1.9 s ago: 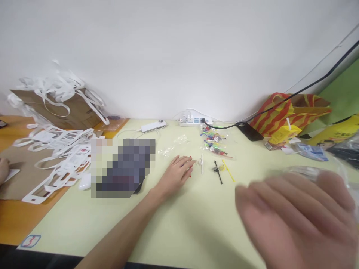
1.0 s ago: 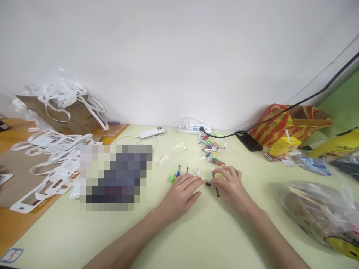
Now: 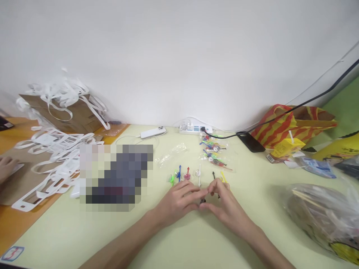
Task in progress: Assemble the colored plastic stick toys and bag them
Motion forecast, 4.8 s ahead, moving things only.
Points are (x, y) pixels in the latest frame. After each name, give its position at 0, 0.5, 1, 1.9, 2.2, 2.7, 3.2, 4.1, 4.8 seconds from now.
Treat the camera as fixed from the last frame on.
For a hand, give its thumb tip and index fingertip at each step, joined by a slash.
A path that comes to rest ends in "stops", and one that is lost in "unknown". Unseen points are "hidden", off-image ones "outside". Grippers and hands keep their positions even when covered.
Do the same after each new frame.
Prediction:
black plastic arrow stick: (215, 182) (215, 182) (213, 183) (206, 200) (203, 200) (201, 197) (205, 194) (201, 186) (209, 179)
black suction cup base: (203, 200) (199, 193) (194, 190) (201, 199) (199, 198) (199, 196) (202, 191) (199, 184) (208, 181)
left hand: (200, 203)/(208, 195) (198, 198)/(201, 192) (196, 197)/(199, 189) (202, 207)/(201, 197) (202, 207)/(202, 197) (201, 203)/(201, 195) (200, 198)/(200, 183) (198, 180)/(200, 180) (202, 188)/(208, 184)
right hand: (204, 202)/(209, 196) (218, 182)/(219, 188) (216, 185)/(215, 190) (206, 195)/(204, 200) (204, 194)/(204, 201) (202, 192)/(202, 198) (204, 191)/(208, 187) (204, 174)/(205, 179) (223, 181)/(222, 178)

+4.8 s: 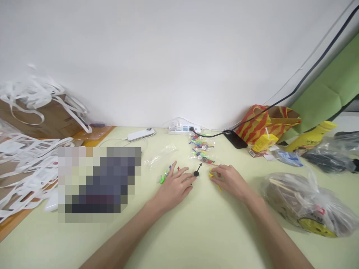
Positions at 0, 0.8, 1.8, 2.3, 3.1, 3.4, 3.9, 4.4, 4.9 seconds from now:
yellow plastic arrow stick: (219, 186) (219, 186) (219, 186) (219, 186) (219, 186) (210, 172) (211, 172) (207, 159) (198, 175)
yellow suction cup base: (211, 176) (210, 175) (195, 191) (192, 189) (190, 186) (193, 184) (188, 177) (187, 175) (193, 180)
left hand: (191, 186)/(198, 182) (196, 193)/(200, 195) (195, 193)/(201, 190) (193, 193)/(198, 187) (194, 191)/(195, 185) (194, 190)/(195, 187) (188, 183)/(194, 175) (188, 179)/(189, 175) (194, 186)/(193, 180)
right hand: (211, 178)/(210, 175) (212, 177)/(210, 176) (200, 192)/(197, 188) (197, 189)/(196, 192) (214, 176)/(218, 177) (219, 180)/(219, 182) (219, 181)/(218, 184) (216, 168)/(213, 168) (200, 181)/(201, 181)

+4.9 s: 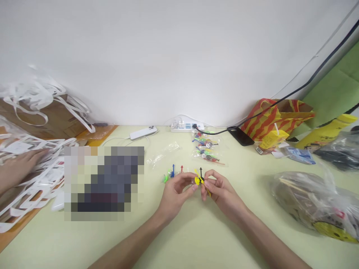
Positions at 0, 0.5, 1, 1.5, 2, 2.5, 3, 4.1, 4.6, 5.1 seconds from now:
yellow plastic arrow stick: (205, 187) (203, 191) (202, 193) (200, 194) (205, 199) (216, 175) (209, 182) hidden hidden (214, 180)
yellow suction cup base: (197, 180) (198, 182) (199, 187) (198, 187) (201, 187) (216, 175) (210, 180) stops
small clear plastic bag: (164, 153) (164, 153) (164, 153) (164, 153) (164, 153) (164, 153) (165, 152) (194, 191) (195, 188) (195, 182)
left hand: (198, 187)/(197, 180) (197, 189)/(198, 181) (196, 192)/(199, 185) (196, 192)/(199, 185) (202, 199)/(200, 188) (170, 167)/(173, 165) (165, 165)/(169, 163) (180, 189)/(179, 178) (181, 195)/(176, 173) (176, 185)/(172, 190)
right hand: (205, 182)/(205, 181) (203, 182)/(202, 188) (203, 183)/(201, 212) (202, 185)/(200, 215) (200, 190)/(201, 186) (211, 176)/(213, 178) (209, 177)/(209, 180) (219, 183)/(219, 188) (217, 176)/(214, 181) (225, 171)/(224, 176)

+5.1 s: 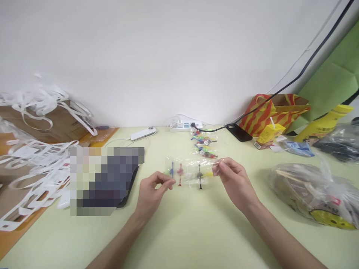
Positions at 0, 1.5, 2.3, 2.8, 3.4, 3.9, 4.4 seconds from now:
green arrow spinner toy: (165, 177) (165, 177) (165, 177) (162, 178) (208, 211) (199, 215) (209, 217)
small clear plastic bag: (191, 173) (174, 224) (162, 228) (169, 229) (176, 220) (177, 218) (171, 212)
left hand: (174, 179)/(170, 184) (144, 209)/(149, 208) (142, 211)/(141, 214) outside/(179, 213) (176, 247)/(189, 199) (189, 230)/(196, 213) (202, 240)/(181, 231)
right hand: (220, 163)/(219, 168) (192, 203)/(194, 211) (180, 188)/(180, 189) (161, 178)/(162, 175) (212, 216)/(206, 210) (206, 213)/(198, 212) (218, 214)/(214, 218)

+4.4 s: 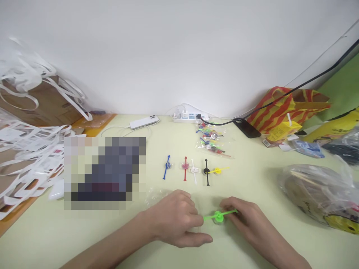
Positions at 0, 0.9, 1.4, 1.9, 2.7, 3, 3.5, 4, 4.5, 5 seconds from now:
green arrow spinner toy: (219, 217) (213, 215) (193, 203) (184, 204) (166, 207) stops
blue arrow spinner toy: (167, 167) (167, 167) (167, 167) (167, 167) (163, 180) (162, 185) (181, 190) (207, 196) (204, 212) (199, 226)
small clear plastic bag: (177, 209) (180, 211) (179, 209) (175, 212) (170, 221) (170, 221) (170, 221) (169, 220) (167, 226) (165, 230)
left hand: (213, 242)/(188, 230) (205, 233)/(184, 233) (207, 231)/(189, 234) (203, 225)/(192, 236) (171, 181)/(171, 187) (165, 170)/(163, 171) (164, 169)/(164, 168) (180, 187)/(179, 191) (182, 191)/(178, 197) (182, 198)/(176, 203)
right hand: (227, 213)/(222, 216) (231, 211)/(228, 219) (211, 201)/(208, 208) (198, 202)/(196, 210) (172, 162)/(172, 167) (171, 169)/(173, 166) (173, 167)/(172, 171) (229, 195)/(225, 201) (225, 209)/(225, 219) (222, 221)/(225, 234)

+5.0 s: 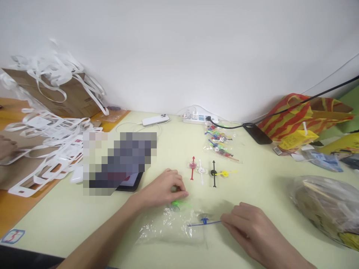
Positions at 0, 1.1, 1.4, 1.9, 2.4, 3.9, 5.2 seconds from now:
blue arrow spinner toy: (205, 223) (166, 243) stops
red arrow spinner toy: (192, 167) (192, 167) (191, 169) (190, 179) (196, 186) (164, 227) (168, 218)
white arrow spinner toy: (201, 170) (201, 170) (201, 170) (201, 170) (201, 170) (201, 170) (216, 214)
small clear plastic bag: (172, 223) (170, 230) (169, 232) (169, 232) (169, 232) (170, 230) (174, 217)
left hand: (189, 195)/(183, 199) (190, 189)/(186, 194) (183, 175)/(184, 176) (184, 176)/(191, 165) (191, 187)/(194, 186) (197, 206)/(191, 209) (189, 186)/(189, 194)
right hand: (227, 222)/(229, 235) (202, 173)/(200, 169) (191, 164)/(192, 169) (191, 184)/(188, 181) (213, 203)/(208, 200) (187, 228)/(193, 250) (220, 220)/(210, 217)

